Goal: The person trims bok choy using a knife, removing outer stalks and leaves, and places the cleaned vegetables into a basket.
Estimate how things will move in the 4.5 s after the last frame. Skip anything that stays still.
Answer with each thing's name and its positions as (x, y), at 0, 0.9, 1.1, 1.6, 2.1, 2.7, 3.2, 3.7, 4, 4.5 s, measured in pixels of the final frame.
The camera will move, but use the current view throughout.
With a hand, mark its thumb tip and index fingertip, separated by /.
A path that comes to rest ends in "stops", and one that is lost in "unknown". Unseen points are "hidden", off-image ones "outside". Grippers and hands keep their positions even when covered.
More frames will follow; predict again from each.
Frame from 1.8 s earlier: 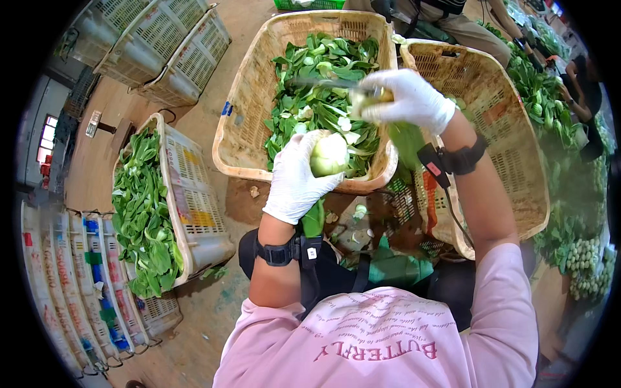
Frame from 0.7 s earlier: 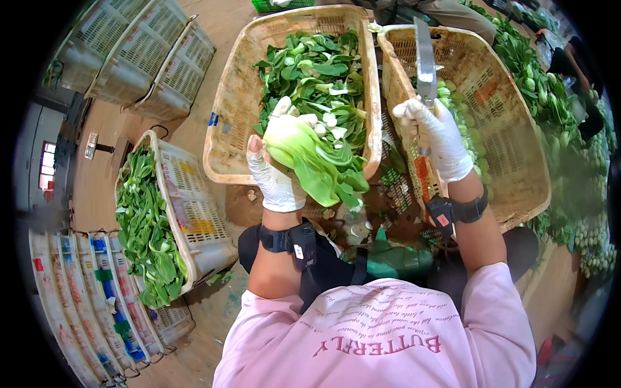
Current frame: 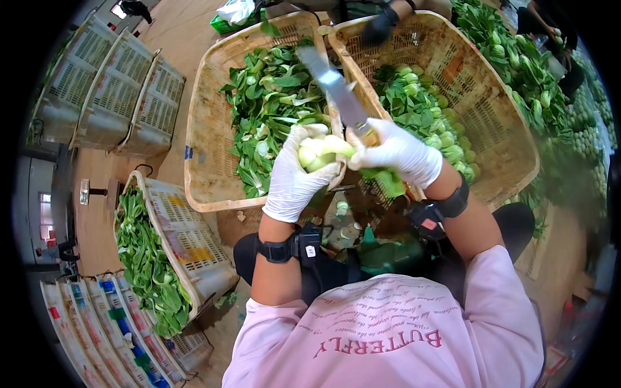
knife with wooden handle: (340, 94) (517, 125) (572, 102) (556, 130) (564, 128) (539, 95) (461, 75) (378, 103) (281, 154) (272, 159)
bok choy head: (332, 155) (490, 138) (558, 79) hidden hidden hidden hidden hidden hidden hidden
bok choy head: hidden hidden hidden hidden hidden (450, 124) (295, 121) (258, 158) (272, 162) (272, 163)
left hand: (341, 167)/(322, 131) (303, 134)/(318, 125) (344, 127)/(348, 122) (467, 113)/(464, 115) (447, 194)/(441, 185) (445, 100)/(437, 95) (263, 128)/(272, 115) (278, 165)/(245, 149) (297, 166)/(264, 150) (289, 169)/(270, 158)
right hand: (352, 160)/(354, 148) (498, 134)/(491, 128) (565, 84)/(556, 91) (553, 126)/(547, 119) (556, 130)/(552, 124) (529, 113)/(525, 103) (458, 106)/(453, 93) (382, 134)/(373, 116) (308, 157)/(293, 144) (301, 150)/(295, 145)

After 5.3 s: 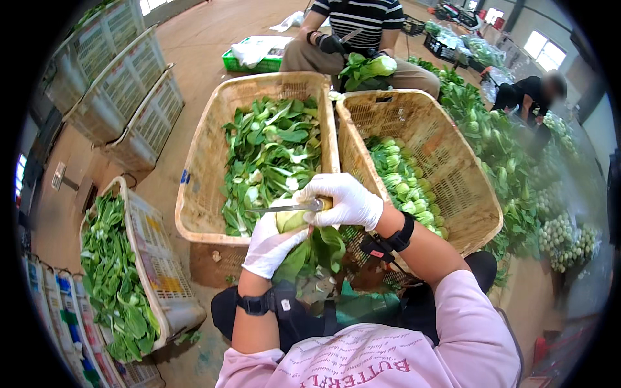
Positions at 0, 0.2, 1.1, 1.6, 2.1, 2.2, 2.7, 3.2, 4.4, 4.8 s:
knife with wooden handle: (293, 207) (311, 177) (296, 193) (318, 107) (356, 160) (389, 159) (433, 186) (433, 183) (487, 186) (512, 161)
bok choy head: (301, 231) (294, 239) (299, 214) (291, 225) (320, 204) (340, 193) (394, 181) (394, 182) (453, 170) hidden
bok choy leaf: (328, 242) (359, 236) hidden hidden hidden hidden hidden hidden hidden hidden
bok choy leaf: hidden hidden (332, 247) (350, 190) hidden hidden hidden hidden hidden hidden
left hand: (309, 231)/(300, 209) (310, 253)/(304, 221) (310, 216)/(287, 191) (295, 230)/(284, 191) (326, 221)/(298, 168) (324, 217)/(288, 169) (359, 196)/(353, 189) (397, 202)/(389, 196) (292, 154)/(275, 142) (319, 151)/(318, 159)
right hand: (309, 219)/(304, 200) (322, 213)/(314, 204) (299, 221)/(295, 186) (316, 149)/(302, 136) (343, 194)/(339, 175) (378, 181)/(370, 171) (424, 193)/(419, 186) (413, 199)/(418, 188) (472, 186)/(472, 182) (512, 152)/(509, 149)

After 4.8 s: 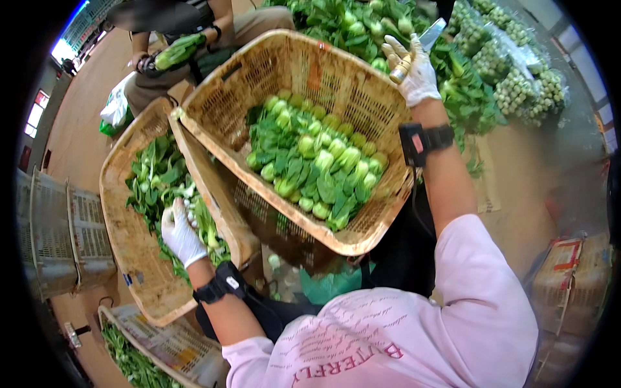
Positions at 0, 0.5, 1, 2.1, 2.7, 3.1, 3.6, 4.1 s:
knife with wooden handle: (419, 48) (452, 82) (448, 74) (257, 155) (187, 265) (169, 255) (161, 235) (164, 216)
bok choy head: hidden (310, 162) hidden (227, 220) (192, 259) (177, 270) (199, 273) (212, 265)
left hand: (177, 199)/(183, 206) (294, 118)/(296, 122) (290, 185)/(278, 184) (253, 228)/(214, 207) (204, 263)/(184, 256) (182, 266)/(167, 262) (176, 270)/(174, 250) (180, 269)/(188, 250)
right hand: (413, 38)/(408, 36) (451, 75)/(438, 65) (449, 69)/(433, 59) (265, 190)/(262, 178) (203, 247)/(200, 247) (185, 238)/(183, 236) (181, 263)/(175, 238) (187, 243)/(176, 231)

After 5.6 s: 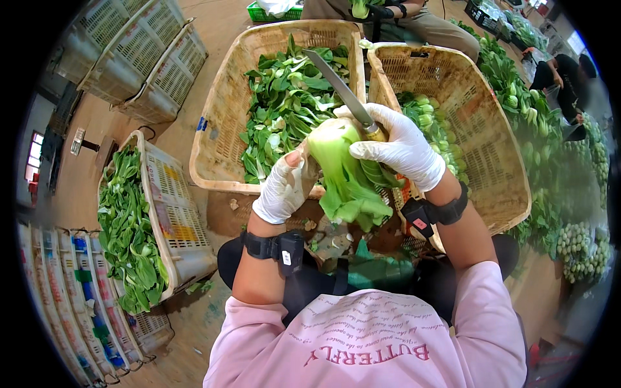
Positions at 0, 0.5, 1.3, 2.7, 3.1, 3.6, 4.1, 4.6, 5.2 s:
knife with wooden handle: (347, 97) (384, 43) (568, 158) (549, 169) (521, 132) (399, 122) (287, 119) (340, 94) (342, 82)
bok choy head: (344, 170) (317, 169) hidden hidden hidden hidden hidden hidden hidden
bok choy head: hidden hidden hidden (446, 154) (429, 109) (303, 123) (288, 133) (262, 140) (343, 161)
left hand: (301, 150)/(335, 128) (276, 127)/(326, 122) (372, 131)/(376, 140) (446, 159)/(447, 137) (436, 94)/(419, 71) (309, 108)/(282, 96) (298, 126)/(281, 110) (270, 126)/(243, 112) (244, 119)/(202, 111)
right hand: (352, 152)/(342, 116) (369, 68)/(370, 70) (566, 146)/(560, 144) (546, 168)/(542, 157) (509, 154)/(508, 143) (410, 142)/(406, 124) (313, 123)/(317, 114) (339, 111)/(345, 113) (359, 108)/(328, 111)

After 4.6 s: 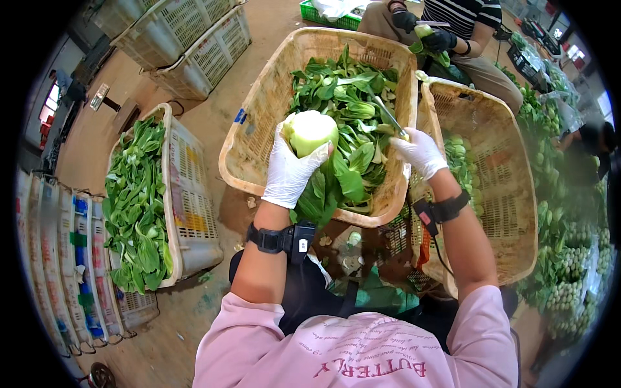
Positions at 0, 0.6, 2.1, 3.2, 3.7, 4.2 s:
knife with wooden handle: (395, 123) (407, 116) (427, 166) (471, 183) (466, 156) (426, 132)
bok choy head: (316, 155) (389, 194) (388, 148) (405, 144) (373, 128) (301, 125)
left hand: (331, 144)/(300, 119) (299, 126)/(256, 106) (368, 178)/(379, 123) (414, 184)/(416, 177) (393, 165)/(395, 160) (288, 132)/(315, 119)
right hand: (391, 140)/(395, 142) (419, 148)/(383, 139) (433, 180)/(408, 173) (435, 203)/(455, 176) (425, 175)/(430, 164) (404, 149)/(403, 146)

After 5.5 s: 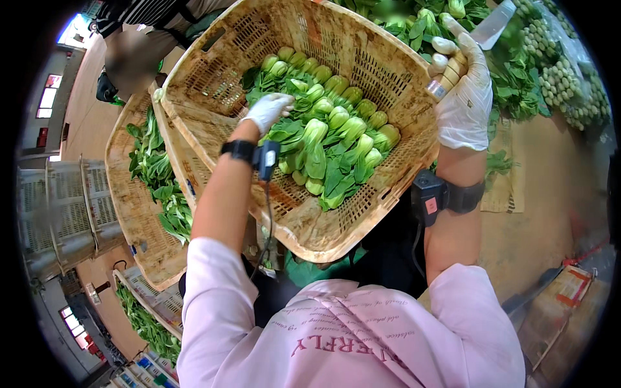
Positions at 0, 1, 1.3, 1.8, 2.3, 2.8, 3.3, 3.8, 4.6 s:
knife with wooden handle: (474, 47) (191, 190) (161, 239) (165, 187) (151, 221) (163, 217) (148, 194) (160, 219) (399, 10)
bok choy head: (312, 144) (190, 191) (168, 233) (142, 266) (129, 229) (135, 229) (124, 219) (145, 236) hidden
left hand: (293, 96)/(295, 100) (211, 191)/(174, 170) (179, 228)/(156, 224) (153, 260)/(125, 263) (161, 263)/(120, 266) (167, 254)/(164, 247) (157, 243)/(169, 224) (166, 239)/(173, 222) (192, 197)/(199, 183)
right hand: (464, 39)/(448, 23) (227, 185)/(210, 174) (180, 229)/(175, 226) (177, 201)/(181, 191) (153, 229)/(155, 226) (165, 246)/(167, 217) (158, 230)/(157, 195) (171, 255)/(165, 224) (389, 0)/outside

